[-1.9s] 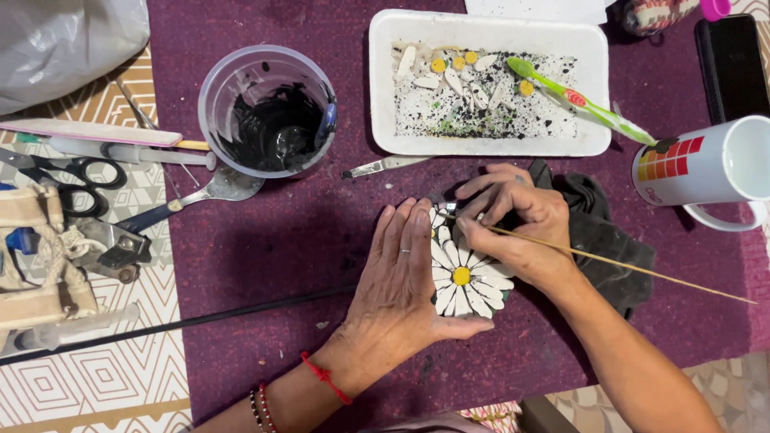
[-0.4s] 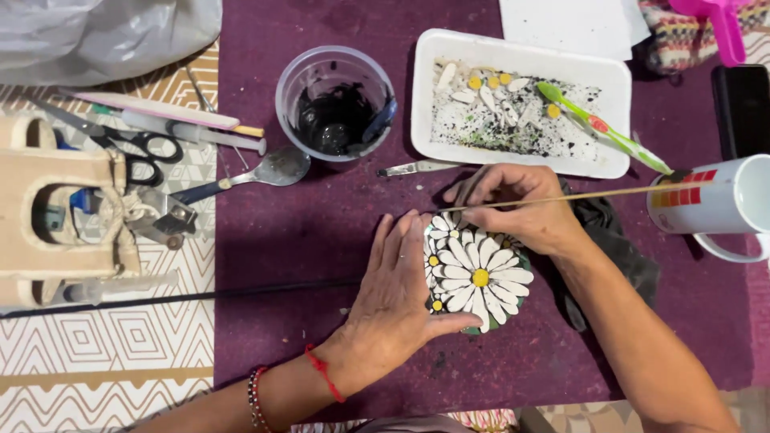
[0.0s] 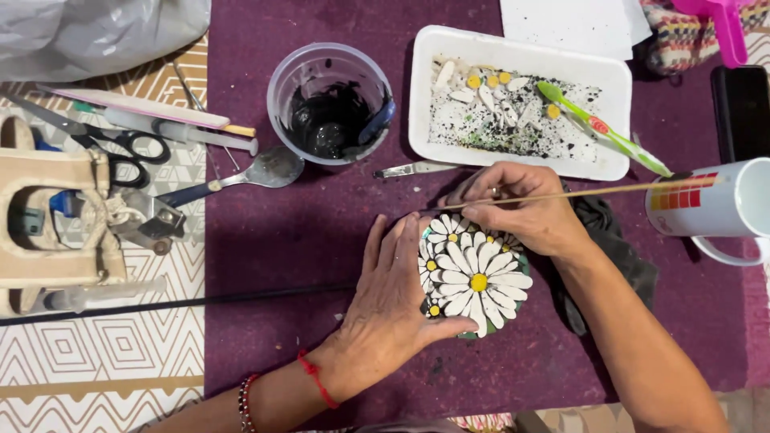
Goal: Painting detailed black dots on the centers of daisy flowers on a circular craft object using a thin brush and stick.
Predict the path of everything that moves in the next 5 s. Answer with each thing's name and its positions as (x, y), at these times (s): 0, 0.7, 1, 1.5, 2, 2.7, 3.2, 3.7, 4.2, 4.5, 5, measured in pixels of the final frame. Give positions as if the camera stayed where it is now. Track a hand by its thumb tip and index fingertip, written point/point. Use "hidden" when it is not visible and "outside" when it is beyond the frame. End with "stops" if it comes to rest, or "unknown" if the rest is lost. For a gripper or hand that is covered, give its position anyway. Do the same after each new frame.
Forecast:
thin wooden stick: (565, 195) (597, 179) (596, 178) (598, 182) (598, 184) (601, 188) (596, 205) (660, 194) (627, 188) (602, 158) (623, 191)
left hand: (478, 334)/(420, 217) (473, 336)/(429, 223) (471, 335)/(423, 223) (471, 334)/(427, 224) (472, 335)/(428, 226) (471, 332)/(432, 226) (475, 332)/(434, 226) (478, 341)/(438, 223) (482, 336)/(458, 238) (481, 335)/(446, 227) (481, 334)/(446, 225)
right hand: (465, 212)/(472, 201) (465, 216)/(491, 212) (464, 219)/(492, 216) (464, 220)/(492, 219) (464, 216)/(488, 214) (463, 218)/(490, 220) (478, 217)/(501, 200) (528, 214)/(554, 212) (517, 222)/(526, 201) (496, 228)/(511, 212) (497, 225)/(526, 220)

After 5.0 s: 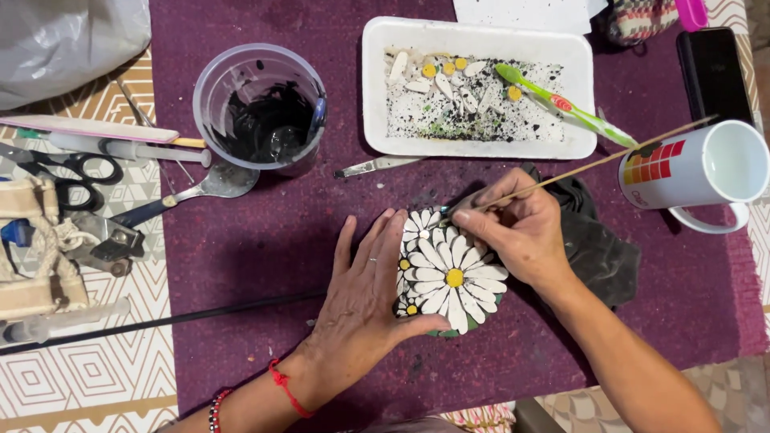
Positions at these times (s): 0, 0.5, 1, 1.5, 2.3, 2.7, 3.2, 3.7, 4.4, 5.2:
thin wooden stick: (580, 170) (591, 168) (578, 155) (579, 157) (577, 156) (575, 155) (569, 155) (573, 157) (573, 158) (590, 137)
right hand: (459, 216)/(487, 208) (472, 201)/(498, 194) (471, 206)/(496, 197) (471, 208)/(498, 199) (469, 209)/(496, 200) (469, 208)/(496, 200) (461, 220)/(485, 209) (464, 215)/(490, 204) (464, 217)/(491, 209) (482, 201)/(500, 189)

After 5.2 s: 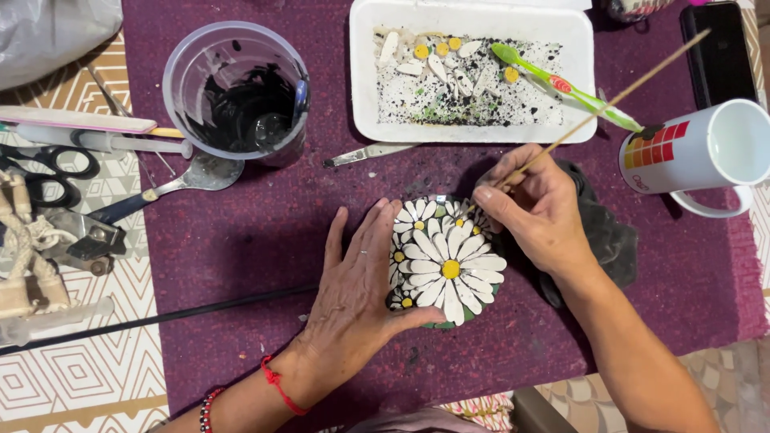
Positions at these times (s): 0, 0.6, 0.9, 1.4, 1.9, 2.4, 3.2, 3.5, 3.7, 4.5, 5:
thin wooden stick: (592, 118) (493, 118) (526, 107) (542, 121) (541, 124) (542, 126) (540, 129) (543, 129) (552, 129) (570, 383) (515, 387)
right hand: (478, 189)/(497, 175) (449, 202)/(452, 135) (465, 188)/(471, 146) (473, 204)/(491, 178) (472, 206)/(489, 180) (469, 206)/(490, 187) (471, 205)/(492, 188) (476, 199)/(498, 182) (480, 196)/(506, 180) (475, 311)/(500, 328) (449, 309)/(466, 334)

